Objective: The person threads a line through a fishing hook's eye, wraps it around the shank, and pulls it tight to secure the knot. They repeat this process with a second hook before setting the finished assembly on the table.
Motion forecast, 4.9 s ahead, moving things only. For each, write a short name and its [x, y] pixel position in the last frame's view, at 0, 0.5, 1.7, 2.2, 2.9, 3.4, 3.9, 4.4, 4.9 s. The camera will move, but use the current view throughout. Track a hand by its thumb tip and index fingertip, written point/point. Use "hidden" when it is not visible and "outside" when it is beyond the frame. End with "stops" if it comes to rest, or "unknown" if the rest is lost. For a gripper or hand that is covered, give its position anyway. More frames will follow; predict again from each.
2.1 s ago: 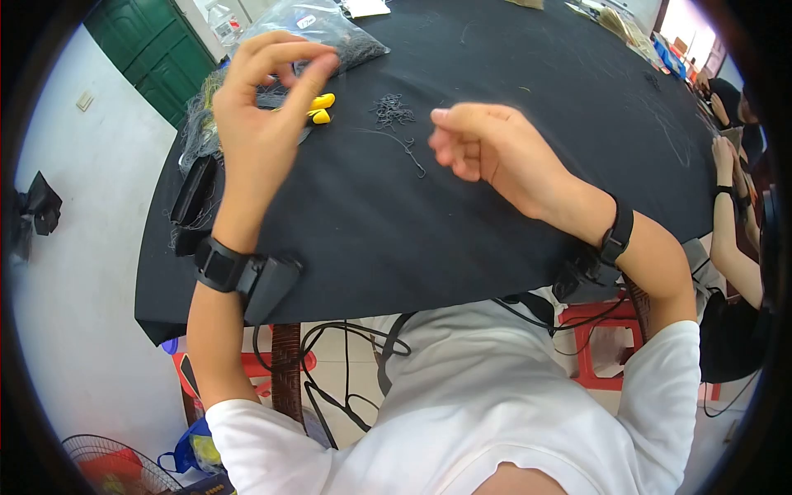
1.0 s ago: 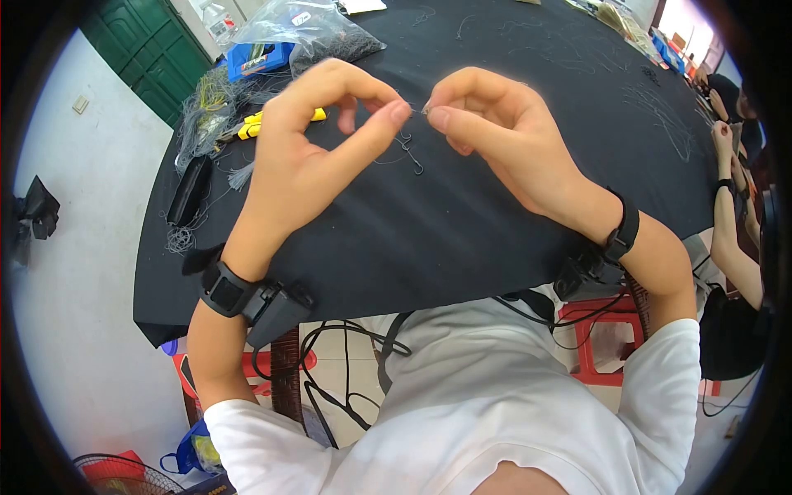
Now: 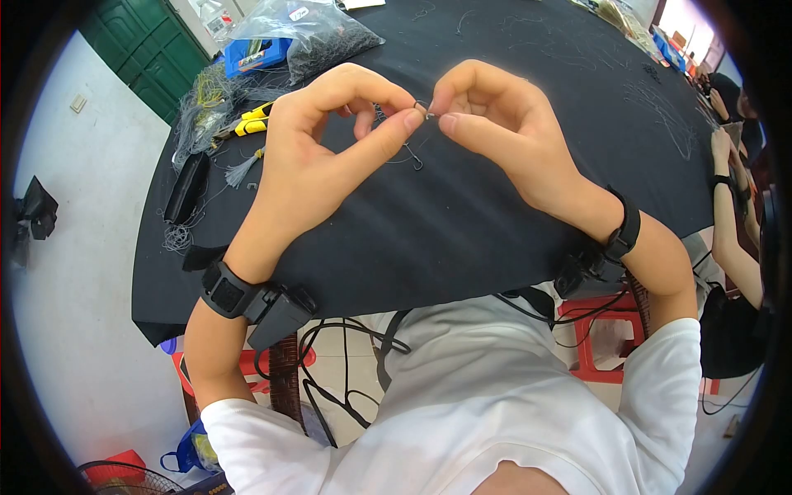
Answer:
small dark fishing hook: [422, 108] [427, 114] [430, 113] [416, 104] [430, 113] [419, 108] [401, 94] [422, 96] [417, 95]
thin gray fishing line: [432, 116] [434, 123] [438, 141] [433, 111] [434, 135] [431, 114] [421, 99] [437, 103] [427, 102]
left hand: [409, 126]/[407, 115] [412, 130]/[411, 120] [414, 130]/[413, 120] [409, 116]/[410, 109] [420, 122]/[419, 120] [414, 115]/[409, 117] [396, 98]/[394, 98] [409, 112]/[412, 97] [396, 104]/[398, 89]
right hand: [442, 123]/[436, 113] [446, 131]/[443, 124] [449, 128]/[444, 121] [454, 115]/[450, 115] [440, 130]/[436, 111] [446, 124]/[443, 112] [447, 107]/[441, 106] stops

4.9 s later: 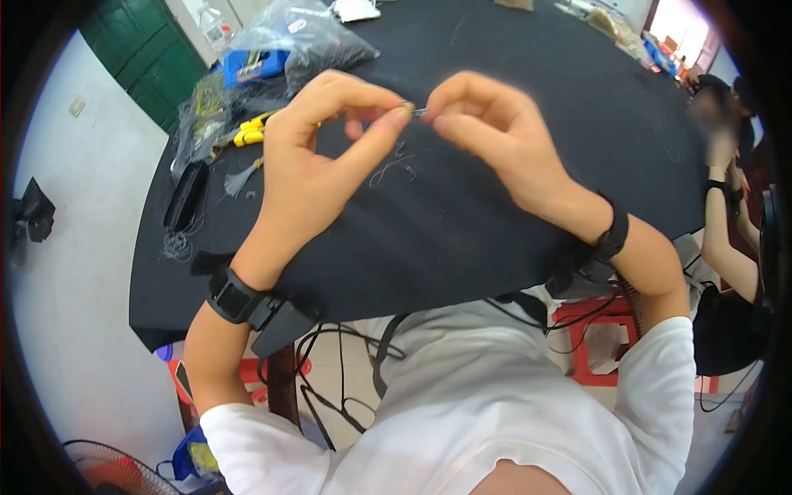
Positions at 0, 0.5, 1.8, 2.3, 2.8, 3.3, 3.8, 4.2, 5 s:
thin gray fishing line: [420, 114] [495, 46] hidden hidden hidden hidden hidden hidden hidden
left hand: [391, 116]/[392, 102] [378, 100]/[387, 99] [397, 143]/[394, 161] [386, 151]/[403, 160] [388, 159]/[405, 166] [391, 164]/[409, 171] [390, 166]/[410, 172] [393, 167]/[411, 173] [398, 151]/[408, 161]
right hand: [440, 120]/[428, 119] [556, 47]/[545, 51] [713, 120]/[696, 109] [549, 366]/[528, 347] [511, 407]/[502, 385] [497, 423]/[501, 398] [472, 429]/[494, 401] [479, 420]/[509, 388] [665, 42]/[677, 60]

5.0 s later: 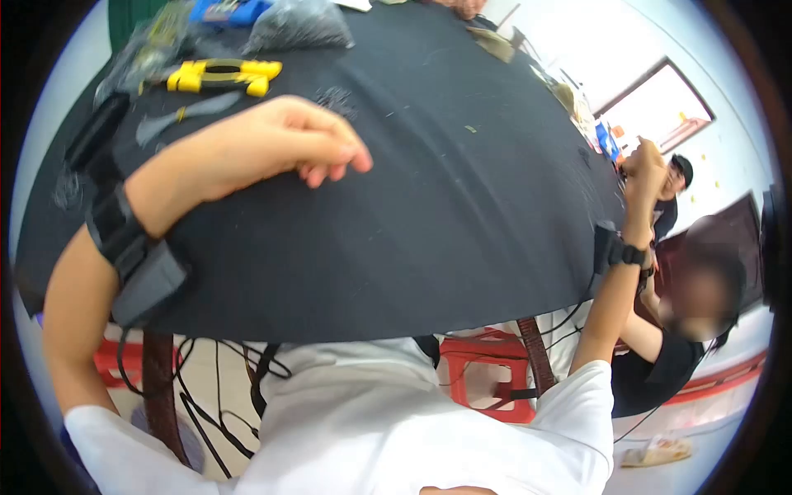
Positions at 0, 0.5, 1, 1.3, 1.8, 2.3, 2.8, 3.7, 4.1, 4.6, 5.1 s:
small dark fishing hook: hidden hidden hidden hidden hidden [385, 132] [386, 142] hidden hidden [375, 161] [383, 170]
thin gray fishing line: hidden hidden hidden hidden hidden [387, 179] [358, 179] hidden hidden [402, 172] [403, 173]
small dark fishing hook: hidden [345, 153] [345, 153] [345, 153] [345, 153] [345, 153] [345, 153] [345, 153] [351, 151] [358, 148] [365, 145]
left hand: [357, 156]/[359, 171] [355, 153]/[360, 170] [359, 158]/[362, 173] [357, 156]/[365, 172] [371, 118]/[391, 123] [380, 141]/[386, 170] [385, 142]/[388, 166] [342, 70]/[354, 97] [355, 85]/[362, 124] [361, 141]/[361, 185] [375, 153]/[368, 195]
right hand: [639, 141]/[642, 159] [591, 185]/[595, 183] [585, 209]/[584, 205] [584, 201]/[584, 199] [463, 186]/[456, 176] [397, 138]/[388, 137] [398, 161]/[372, 142] [399, 148]/[381, 128] [381, 175]/[360, 163] [377, 169]/[372, 162] [387, 157]/[389, 145]

